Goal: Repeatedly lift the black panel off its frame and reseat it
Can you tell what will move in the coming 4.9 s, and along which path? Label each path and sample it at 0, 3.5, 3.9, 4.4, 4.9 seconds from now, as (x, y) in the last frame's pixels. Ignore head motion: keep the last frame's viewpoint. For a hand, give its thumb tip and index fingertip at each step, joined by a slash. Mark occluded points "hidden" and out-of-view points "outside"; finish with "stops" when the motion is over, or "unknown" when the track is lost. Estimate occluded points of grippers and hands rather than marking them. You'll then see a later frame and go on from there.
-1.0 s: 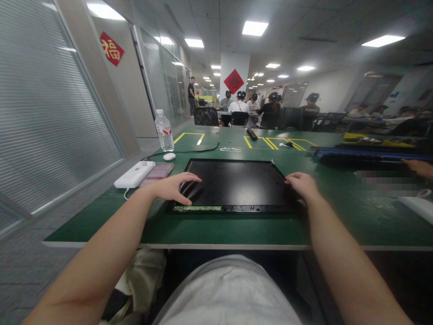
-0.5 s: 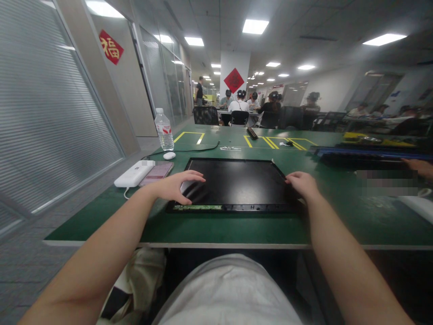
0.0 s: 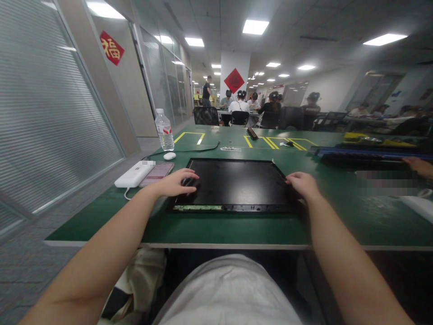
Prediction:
left hand: (195, 189)/(198, 180) (180, 183)/(187, 175) stops

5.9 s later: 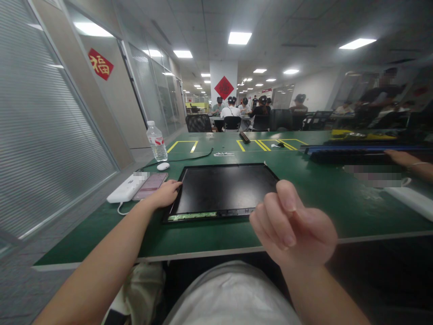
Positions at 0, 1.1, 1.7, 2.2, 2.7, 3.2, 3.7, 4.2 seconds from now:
right hand: (298, 208)/(295, 215) (265, 200)/(264, 207) (264, 214)/(264, 216) (269, 226)/(271, 228) (279, 219)/(281, 221) (287, 209)/(279, 209) (315, 156)/(245, 148) (296, 149)/(262, 137)

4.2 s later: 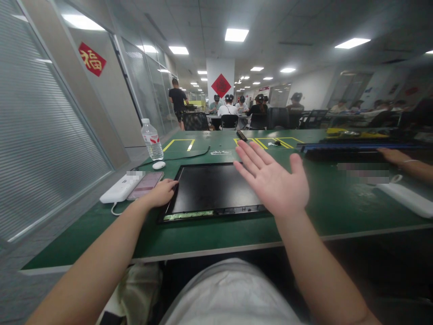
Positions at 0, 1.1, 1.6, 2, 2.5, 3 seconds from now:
thin black display panel: (227, 186) (227, 186) (227, 186) (226, 181) (221, 181) (220, 179)
right hand: (292, 146)/(258, 135) (282, 176)/(286, 180) (277, 180)/(276, 174) (276, 181)/(274, 176) stops

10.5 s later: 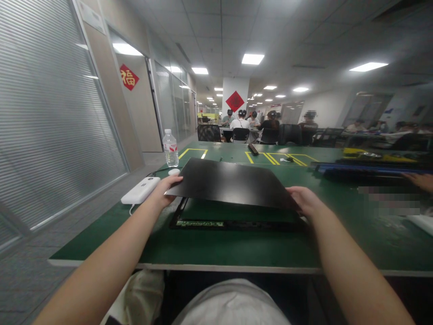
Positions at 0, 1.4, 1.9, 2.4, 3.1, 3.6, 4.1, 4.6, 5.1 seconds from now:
thin black display panel: (231, 181) (236, 189) stops
left hand: (185, 180)/(187, 173) (192, 189)/(192, 185) (195, 191)/(194, 188) (195, 192)/(196, 187) (196, 193)/(197, 186) (197, 193)/(198, 185) (197, 194)/(197, 185) (195, 195)/(196, 186) (196, 188)/(195, 182)
right hand: (286, 191)/(281, 187) (292, 190)/(291, 191) (292, 192)/(290, 192) stops

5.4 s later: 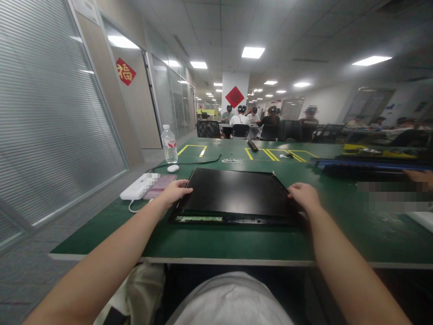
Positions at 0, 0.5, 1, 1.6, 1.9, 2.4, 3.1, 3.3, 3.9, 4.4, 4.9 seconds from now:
left hand: (197, 191)/(194, 185) (196, 196)/(194, 191) (195, 196)/(193, 192) (196, 198)/(196, 185) (197, 209)/(201, 200) (192, 215)/(203, 198) (193, 213)/(203, 198) (195, 201)/(199, 192) (185, 193)/(191, 190) stops
right hand: (291, 191)/(288, 191) (291, 190)/(288, 191) (291, 191)/(288, 192) (290, 189)/(287, 189) (281, 192)/(277, 187) (280, 195)/(274, 191) (281, 194)/(275, 191) (288, 191)/(282, 188) (292, 200)/(282, 193) stops

